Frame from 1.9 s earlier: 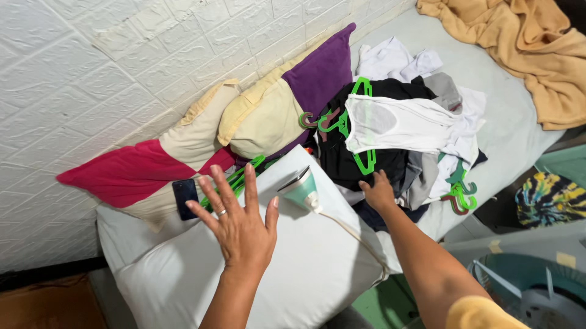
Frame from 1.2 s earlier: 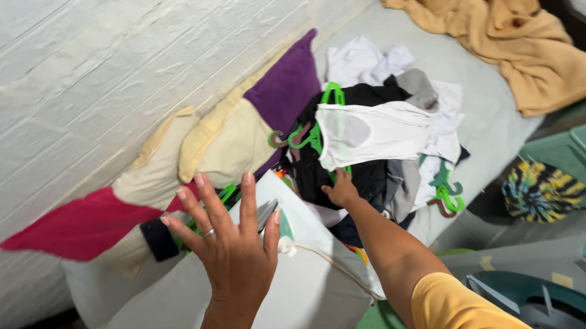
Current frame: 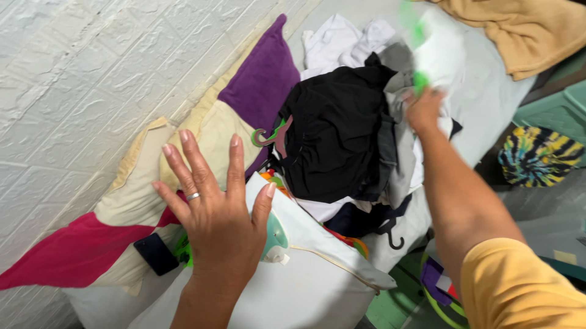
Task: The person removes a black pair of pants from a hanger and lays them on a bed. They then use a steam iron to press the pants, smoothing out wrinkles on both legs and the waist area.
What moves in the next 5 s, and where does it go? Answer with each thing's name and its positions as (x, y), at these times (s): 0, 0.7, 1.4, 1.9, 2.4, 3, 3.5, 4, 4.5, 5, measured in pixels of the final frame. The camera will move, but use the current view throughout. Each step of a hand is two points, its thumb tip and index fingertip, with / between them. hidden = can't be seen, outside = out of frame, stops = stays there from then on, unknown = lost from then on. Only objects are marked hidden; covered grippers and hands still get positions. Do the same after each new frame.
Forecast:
white tank top on a green hanger: (438, 50) (407, 146) stops
black pants: (337, 133) (313, 135) (383, 65) hidden hidden hidden hidden outside outside hidden
dusty pink plastic hanger: (282, 135) (285, 153) hidden hidden hidden outside outside (291, 279) (319, 201) (305, 215)
left hand: (272, 186)/(236, 139) (220, 213)/(186, 168) (193, 269)/(145, 231) outside/(77, 313) unknown
right hand: (407, 91)/(426, 73) (281, 170)/(293, 158) outside unknown

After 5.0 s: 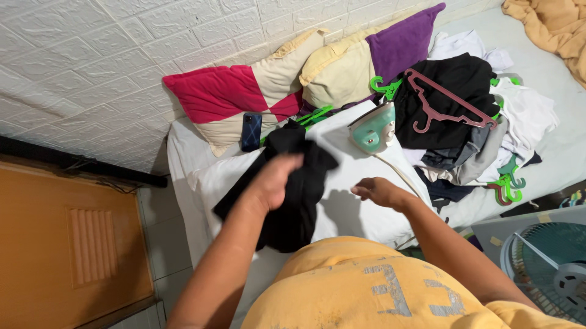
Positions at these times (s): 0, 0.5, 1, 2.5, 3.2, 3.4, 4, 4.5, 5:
black pants: (291, 196) (240, 162) (260, 223) (294, 208) (296, 184) (295, 190) (307, 182) stops
left hand: (298, 159)/(306, 157) (123, 198)/(149, 170) (203, 265)/(207, 262) (265, 187)/(263, 187) (260, 147)/(272, 150) (278, 143)/(289, 149) (263, 169)/(262, 166) (280, 174)/(276, 163) (290, 180)/(282, 166)
right hand: (354, 189)/(356, 189) (352, 163)/(346, 164) (346, 175)/(345, 185) (282, 178)/(286, 166) (310, 150)/(307, 134) (302, 156)/(302, 139) (314, 173)/(305, 154) (308, 168)/(302, 160) (312, 163)/(306, 148)

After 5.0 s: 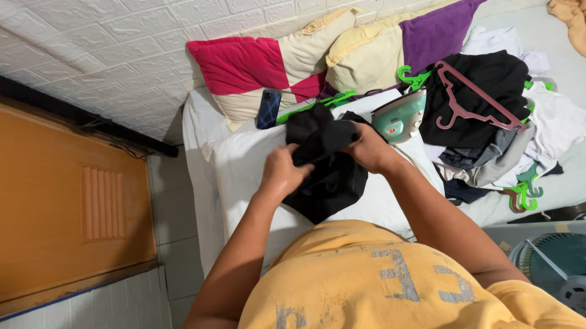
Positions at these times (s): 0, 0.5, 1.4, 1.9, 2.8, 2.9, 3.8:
black pants: (325, 166) (327, 164) (335, 165) (322, 167) (314, 168) (311, 171) (342, 130)
left hand: (309, 163)/(303, 147) (310, 162)/(303, 144) (327, 151)/(317, 139) (283, 146)/(284, 147) (279, 154)/(279, 145) (283, 156)/(278, 144) (358, 167)/(343, 155)
right hand: (335, 148)/(330, 132) (332, 153)/(332, 137) (332, 140)/(342, 126) (344, 247)/(313, 249) (340, 191)/(343, 188) (330, 190)/(332, 187) (315, 114)/(306, 110)

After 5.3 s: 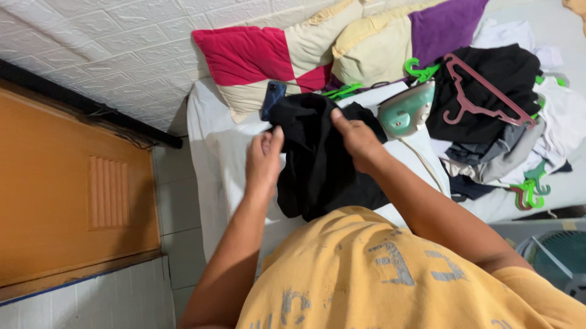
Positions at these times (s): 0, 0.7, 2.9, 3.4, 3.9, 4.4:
black pants: (322, 160) (306, 112) (328, 161) (311, 148) (327, 137) (338, 135)
left hand: (283, 127)/(283, 131) (190, 93)/(192, 81) (317, 157)/(307, 129) (271, 114)/(291, 113) (343, 155)/(357, 139) (371, 154)/(361, 134)
right hand: (327, 116)/(323, 137) (410, 70)/(383, 78) (322, 154)/(306, 132) (346, 124)/(336, 110) (336, 129)/(326, 129) (341, 126)/(325, 129)

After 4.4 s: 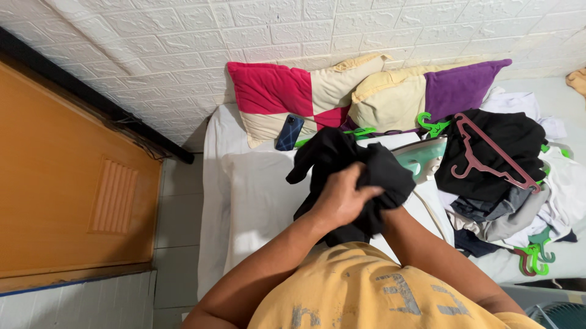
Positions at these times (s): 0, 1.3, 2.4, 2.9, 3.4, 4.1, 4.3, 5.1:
black pants: (353, 169) (340, 172) (358, 38) (308, 174) (303, 177) (266, 208) (261, 212) (263, 214)
left hand: (383, 190)/(376, 171) (222, 107)/(214, 78) (283, 30)/(260, 1) (264, 216)/(241, 212) (290, 223)/(289, 228) (208, 311)/(202, 309) (193, 322)/(186, 323) (177, 225)/(179, 208)
right hand: (356, 162)/(340, 162) (526, 124)/(532, 107) (446, 40)/(444, 20) (327, 244)/(311, 236) (358, 221)/(354, 219) (394, 185)/(410, 186) (371, 190)/(376, 191) (426, 203)/(419, 203)

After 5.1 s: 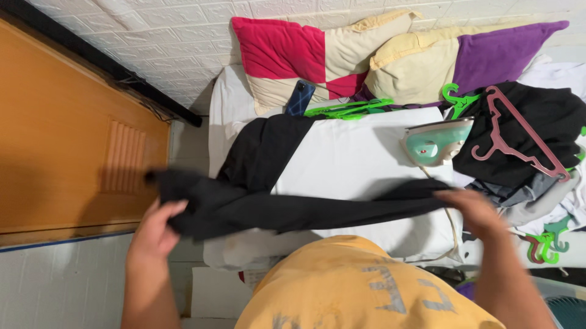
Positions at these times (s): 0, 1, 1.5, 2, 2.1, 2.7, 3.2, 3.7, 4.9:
black pants: (270, 196) (335, 188) (355, 148) (345, 176) (347, 176) (347, 178) (344, 178) (343, 178) (344, 184)
left hand: (181, 205)/(184, 186) (247, 178)/(238, 177) (235, 114)/(230, 113) (289, 186)/(290, 185) (311, 192)/(316, 189) (318, 189)/(317, 186) (317, 189)/(306, 179) (275, 184)/(265, 176) (240, 180)/(236, 177)
right hand: (446, 196)/(438, 194) (481, 230)/(491, 234) (563, 199)/(559, 198) (474, 227)/(486, 236) (475, 230)/(488, 238) (482, 235)/(491, 243) (480, 231)/(490, 239) (486, 227)/(480, 233) (529, 225)/(545, 222)

